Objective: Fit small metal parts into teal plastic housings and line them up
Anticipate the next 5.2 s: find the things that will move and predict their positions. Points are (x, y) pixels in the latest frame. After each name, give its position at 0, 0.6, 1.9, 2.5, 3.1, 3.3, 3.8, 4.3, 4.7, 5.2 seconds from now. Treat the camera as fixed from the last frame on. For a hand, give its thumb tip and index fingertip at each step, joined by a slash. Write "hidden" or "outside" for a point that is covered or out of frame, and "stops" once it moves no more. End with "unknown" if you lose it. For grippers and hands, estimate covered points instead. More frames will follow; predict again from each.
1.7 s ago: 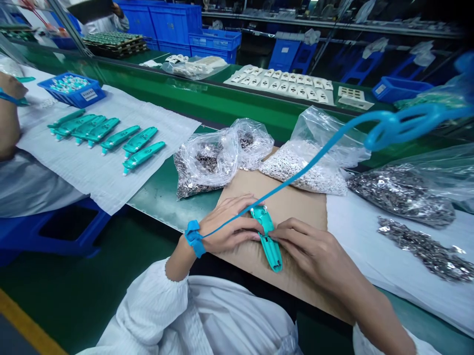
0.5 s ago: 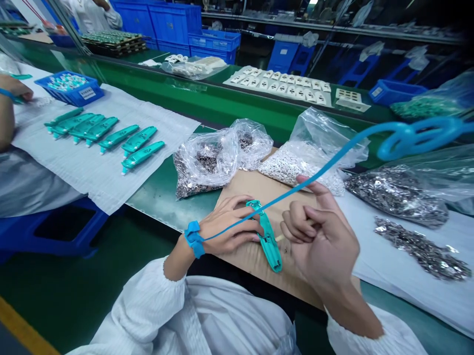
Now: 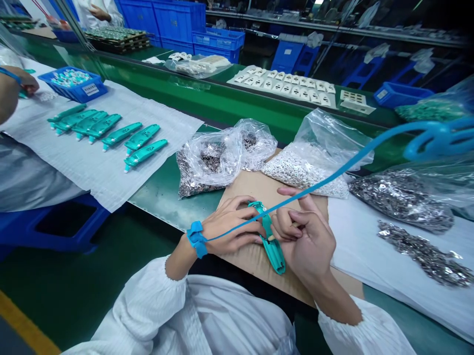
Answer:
small wooden stick tool: (276, 237) hidden hidden hidden (340, 277) (326, 265) (313, 261) (306, 260) (307, 260) (302, 261)
left hand: (262, 243)/(263, 238) (262, 243)/(265, 236) (263, 245)/(264, 238) (263, 246)/(264, 239) (282, 269)/(289, 238) (280, 264)/(284, 243) stops
right hand: (289, 212)/(283, 194) (288, 215)/(288, 221) (305, 200)/(295, 202) (282, 201)/(281, 208) (381, 254)/(352, 247) (361, 240)/(334, 236) (341, 238)/(320, 230) (331, 236)/(319, 230) (331, 237)/(322, 232) (317, 238)/(314, 233)

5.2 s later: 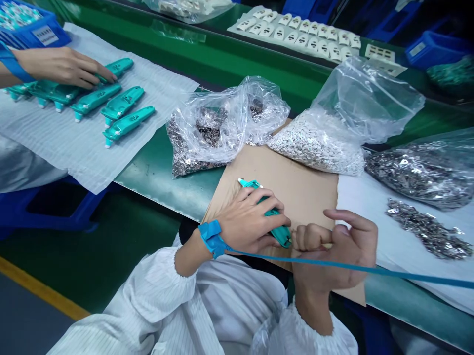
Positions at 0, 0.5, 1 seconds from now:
right hand: (332, 220)/(330, 215) (354, 233)/(356, 233) (330, 230)/(327, 233)

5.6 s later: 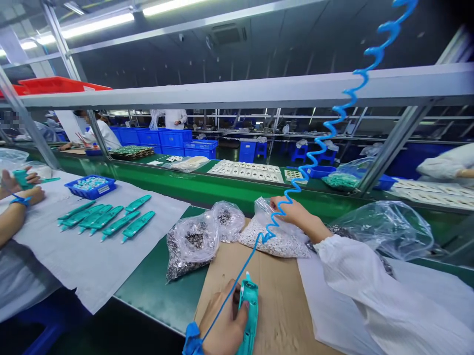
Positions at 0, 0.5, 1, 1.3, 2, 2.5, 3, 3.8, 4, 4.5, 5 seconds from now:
teal plastic housing: (249, 314) (250, 305) (249, 324) (249, 323) (248, 325) (249, 326) (250, 325) (246, 318) (248, 319) (245, 313) (246, 315)
small wooden stick tool: hidden hidden hidden hidden (284, 310) (286, 308) (285, 311) (279, 308) (279, 308) (278, 308) (282, 322)
left hand: (246, 302)/(247, 302) (249, 306)/(246, 303) (249, 304)/(247, 307) (247, 302)/(250, 296) (250, 307)/(252, 306) (250, 305)/(253, 303) (251, 310)/(253, 302) (257, 325)/(259, 293) (259, 328)/(259, 294) (255, 314)/(256, 292) (256, 317)/(258, 289)

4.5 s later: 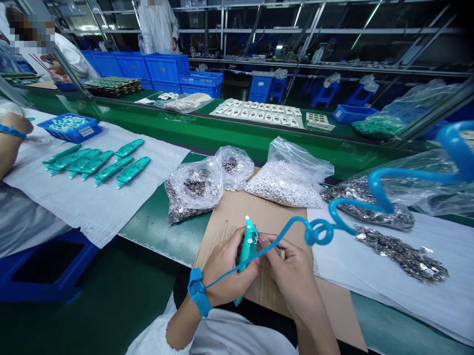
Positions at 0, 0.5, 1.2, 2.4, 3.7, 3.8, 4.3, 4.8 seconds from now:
small wooden stick tool: (283, 255) (284, 266) hidden hidden hidden (281, 270) (277, 268) (272, 266)
left hand: (257, 258)/(260, 240) (257, 261)/(262, 237) (260, 266)/(264, 234) (258, 263)/(261, 239) (255, 255)/(258, 236) (256, 254)/(258, 235) (252, 253)/(255, 232) (249, 249)/(254, 234)
right hand: (258, 234)/(251, 239) (257, 243)/(252, 244) (257, 239)/(255, 245) (257, 244)/(255, 252) unknown

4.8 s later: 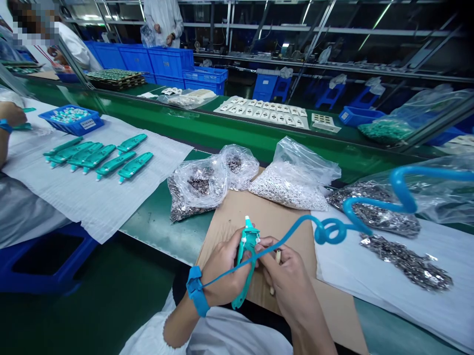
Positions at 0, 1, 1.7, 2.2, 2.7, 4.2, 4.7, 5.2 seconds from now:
teal plastic housing: (246, 260) (246, 257) (245, 259) (245, 259) (246, 245) (252, 246) stops
left hand: (254, 250)/(259, 235) (247, 241)/(242, 215) (248, 242)/(244, 218) (248, 243)/(242, 215) (248, 241)/(234, 206) (241, 246)/(251, 240) (245, 246)/(250, 241) (248, 248)/(251, 242)
right hand: (253, 243)/(250, 248) (313, 138)/(310, 140) unknown

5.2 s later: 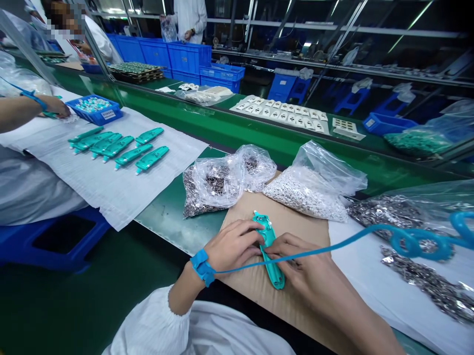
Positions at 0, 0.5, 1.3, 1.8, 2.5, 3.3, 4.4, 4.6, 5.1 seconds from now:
right hand: (276, 253)/(266, 259) (277, 254)/(266, 259) (238, 168)/(240, 164) (244, 170)/(246, 165) (246, 169)/(247, 164) (243, 168)/(245, 165) (289, 251)/(278, 251) (289, 251)/(281, 249) (289, 249)/(283, 251)

